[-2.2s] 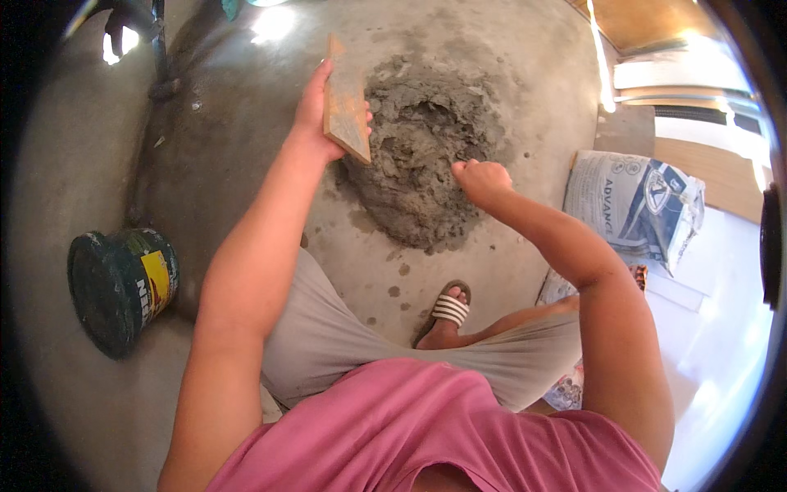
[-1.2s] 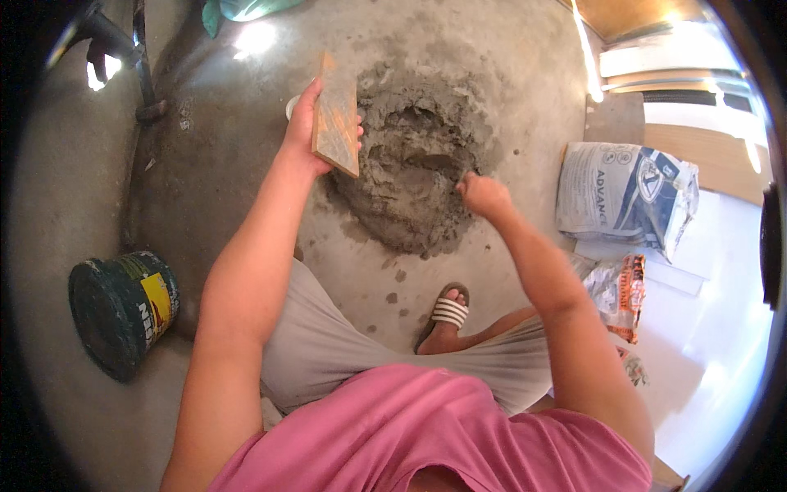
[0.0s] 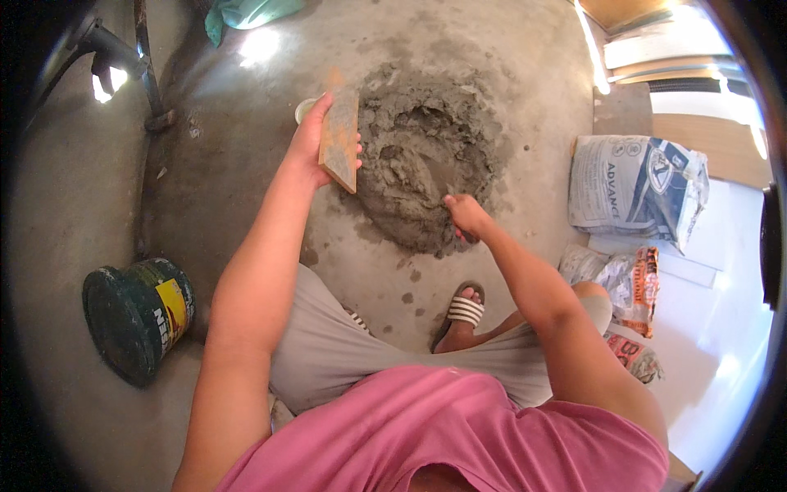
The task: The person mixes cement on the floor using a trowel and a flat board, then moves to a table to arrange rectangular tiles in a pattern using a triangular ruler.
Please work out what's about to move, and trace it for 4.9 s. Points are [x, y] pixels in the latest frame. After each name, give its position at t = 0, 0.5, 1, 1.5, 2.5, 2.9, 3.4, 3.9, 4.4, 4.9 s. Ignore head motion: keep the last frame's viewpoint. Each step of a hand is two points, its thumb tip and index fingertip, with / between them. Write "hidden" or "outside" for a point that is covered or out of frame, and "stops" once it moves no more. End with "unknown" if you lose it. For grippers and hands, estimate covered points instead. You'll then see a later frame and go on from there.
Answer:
rectangular ceramic tile: [339, 133] [338, 138] [340, 136] [376, 120] [439, 133] [443, 118] [454, 137] [411, 124] stops
pointed metal trowel: [439, 182] [423, 189] [430, 193] [484, 150] [492, 134] [496, 116] [489, 116] [509, 112] [467, 134] [504, 94]
left hand: [328, 93]/[354, 117] [330, 99]/[350, 123] [329, 100]/[348, 124] [347, 91]/[397, 100] [399, 84]/[459, 89] [403, 81]/[463, 79] [411, 88]/[479, 93] [368, 90]/[430, 85] [359, 93]/[418, 84] [364, 85]/[435, 86]
right hand: [445, 199]/[445, 211] [429, 195]/[437, 216] [447, 192]/[451, 213] [530, 157]/[516, 187] [488, 177]/[487, 171] [498, 160]/[508, 151] [484, 147]/[490, 125] [506, 147]/[512, 129] [488, 160]/[497, 127] [515, 130]/[522, 106]

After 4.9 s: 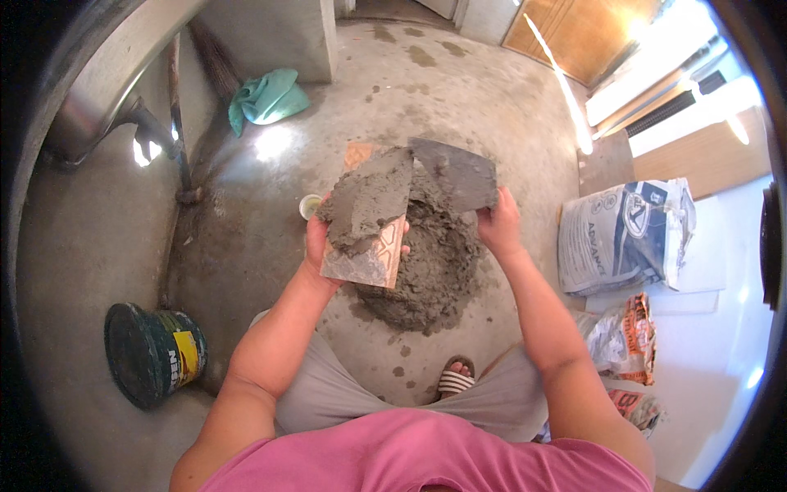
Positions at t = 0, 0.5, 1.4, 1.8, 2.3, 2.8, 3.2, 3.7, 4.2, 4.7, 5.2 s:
rectangular ceramic tile: [368, 215] [385, 199] [356, 202] [359, 208] [368, 216] [380, 233] [373, 237] [364, 229] [375, 227] [386, 257] [387, 288]
pointed metal trowel: [467, 180] [410, 232] [484, 207] [464, 198] [434, 202] [442, 190] [435, 206] [486, 195] [425, 204] [454, 201] [460, 237]
left hand: [332, 190]/[387, 185] [354, 192]/[394, 185] [320, 184]/[364, 170] [319, 189]/[375, 179] [327, 198]/[385, 193] [344, 207]/[393, 207] [336, 208]/[392, 209] [327, 203]/[380, 202] [343, 206]/[388, 207] [356, 231]/[397, 240] [361, 261]/[399, 275]
right hand: [481, 212]/[484, 188] [420, 262]/[405, 240] [480, 237]/[486, 222] [498, 235]/[504, 217] [478, 236]/[483, 219] [488, 217]/[494, 209] [482, 227]/[489, 227] [527, 224]/[532, 216] [473, 235]/[479, 217] [504, 214]/[506, 203] [506, 230]/[503, 224]

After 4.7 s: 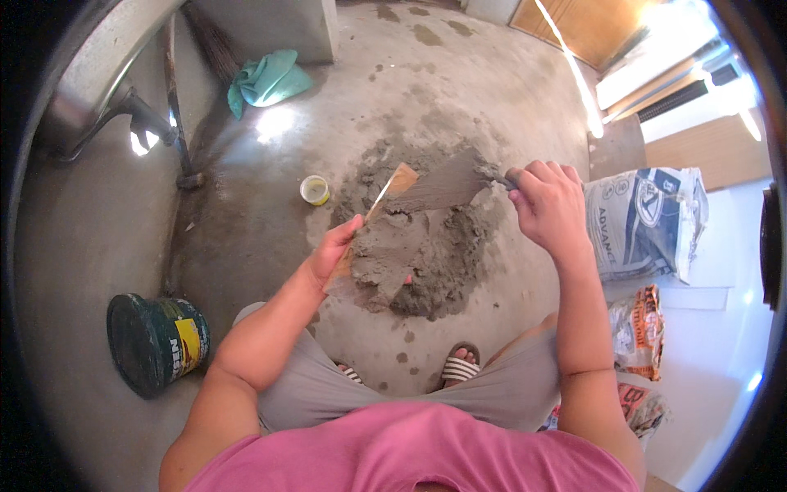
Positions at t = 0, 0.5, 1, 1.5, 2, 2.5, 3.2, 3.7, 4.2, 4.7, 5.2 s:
rectangular ceramic tile: [389, 240] [390, 272] [351, 204] [310, 190] [316, 191] [322, 171] [311, 154] [301, 163] [298, 160] [330, 169] [343, 164]
pointed metal trowel: [461, 181] [468, 220] [476, 218] [451, 260] [449, 262] [447, 167] [423, 210] [400, 181] [407, 213] [426, 195] [435, 170]
left hand: [356, 213]/[401, 222] [362, 244]/[403, 258] [311, 182]/[367, 176] [274, 176]/[318, 156] [281, 172]/[325, 154] [284, 165]/[312, 139] [270, 154]/[294, 118] [268, 159]/[295, 125] [259, 156]/[288, 121] [287, 158]/[338, 131] [290, 161]/[336, 124]
right hand: [514, 195]/[516, 184] [516, 213]/[513, 206] [498, 236]/[505, 230] [478, 276]/[481, 273] [478, 267]/[480, 273] [453, 231]/[461, 210] [426, 256]/[434, 240] [446, 229]/[432, 213] [459, 240]/[450, 234] [481, 221]/[486, 212] [412, 212]/[412, 202]

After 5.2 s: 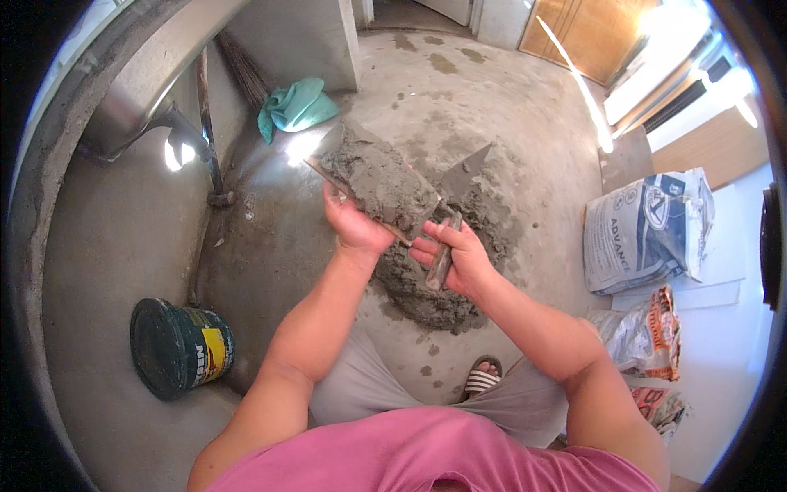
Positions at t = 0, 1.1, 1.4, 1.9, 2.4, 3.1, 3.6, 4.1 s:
rectangular ceramic tile: [376, 181] [436, 257] [434, 244] [375, 177] [390, 196] [399, 211] [387, 201] [390, 200]
pointed metal trowel: [457, 187] [467, 161] [509, 123] [446, 219] [474, 174] [476, 181] [441, 209] [458, 213]
left hand: [330, 176]/[370, 146] [399, 234]/[448, 240] [395, 232]/[451, 229] [335, 183]/[387, 158] [344, 197]/[401, 178] [344, 213]/[407, 197] [338, 207]/[393, 189] [351, 195]/[402, 181]
right hand: [438, 225]/[438, 217] [478, 203]/[480, 193] [506, 175]/[509, 177] [484, 251]/[486, 234] [499, 211]/[504, 196] [510, 203]/[519, 198] [486, 232]/[500, 232] [497, 214]/[508, 231]

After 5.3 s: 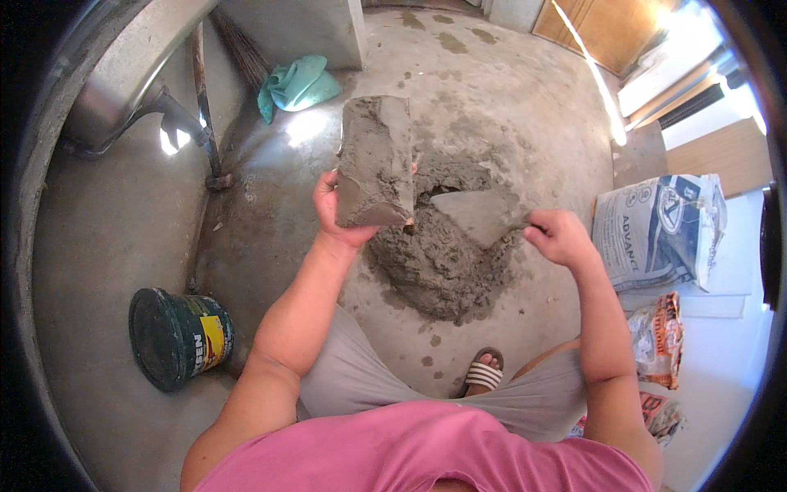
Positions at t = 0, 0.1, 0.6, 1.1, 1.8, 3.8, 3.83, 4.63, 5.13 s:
rectangular ceramic tile: [375, 164] [375, 163] [409, 178] [377, 173] [390, 197] [436, 189] [437, 188] [371, 181] [353, 146]
pointed metal trowel: [489, 216] [497, 191] [455, 199] [519, 170] [504, 148] [481, 78] [491, 75] [482, 240] [465, 202]
left hand: [335, 169]/[386, 142] [334, 169]/[381, 140] [362, 182]/[406, 163] [334, 181]/[387, 154] [345, 199]/[412, 174] [405, 204]/[438, 177] [402, 206]/[438, 179] [323, 173]/[383, 158] [319, 149]/[353, 129]
right hand: [525, 234]/[537, 228] [532, 225]/[543, 217] [464, 223]/[476, 202] [520, 218]/[524, 204] [522, 191]/[526, 182] [561, 96]/[559, 88] [564, 93]/[564, 86] [495, 264]/[502, 261] [474, 267]/[485, 252]

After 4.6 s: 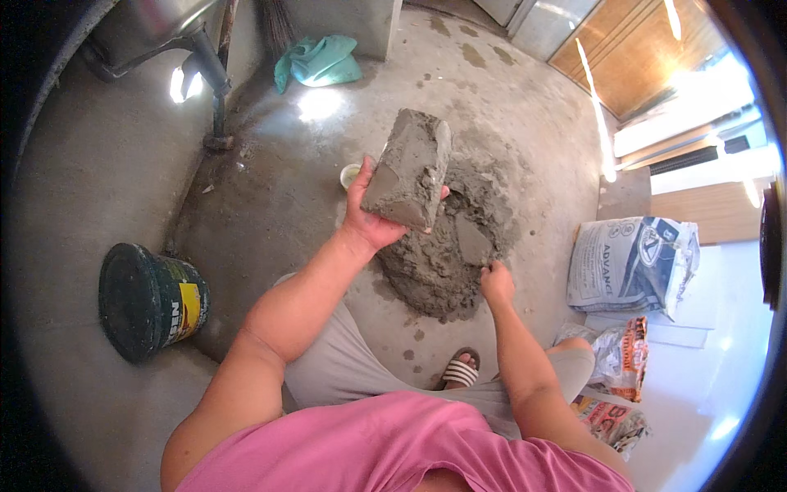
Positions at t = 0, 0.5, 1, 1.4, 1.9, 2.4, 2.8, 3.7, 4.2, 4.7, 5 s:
rectangular ceramic tile: [409, 170] [395, 132] [386, 121] [381, 117] [387, 123] [387, 128] [393, 136] [419, 159] [414, 175] [423, 183] [428, 182]
pointed metal trowel: [476, 245] [484, 207] [442, 205] [443, 204] [485, 206] [499, 203] [496, 210] [519, 164] [536, 166] [517, 221] [491, 225]
left hand: [365, 152]/[422, 151] [365, 127]/[395, 117] [369, 123]/[388, 114] [368, 124]/[380, 108] [360, 124]/[380, 108] [349, 122]/[380, 105] [348, 132]/[388, 120] [363, 146]/[418, 137] [362, 158]/[414, 152] [388, 162]/[431, 164] [392, 162]/[436, 162]
right hand: [485, 269]/[491, 268] [483, 267]/[495, 255] [449, 259]/[463, 254] [449, 260]/[463, 258] [483, 252]/[498, 253] [492, 257]/[503, 254] [499, 262]/[509, 258] [526, 213]/[536, 207] [533, 219]/[541, 221] [522, 271]/[533, 263] [506, 266]/[517, 259]

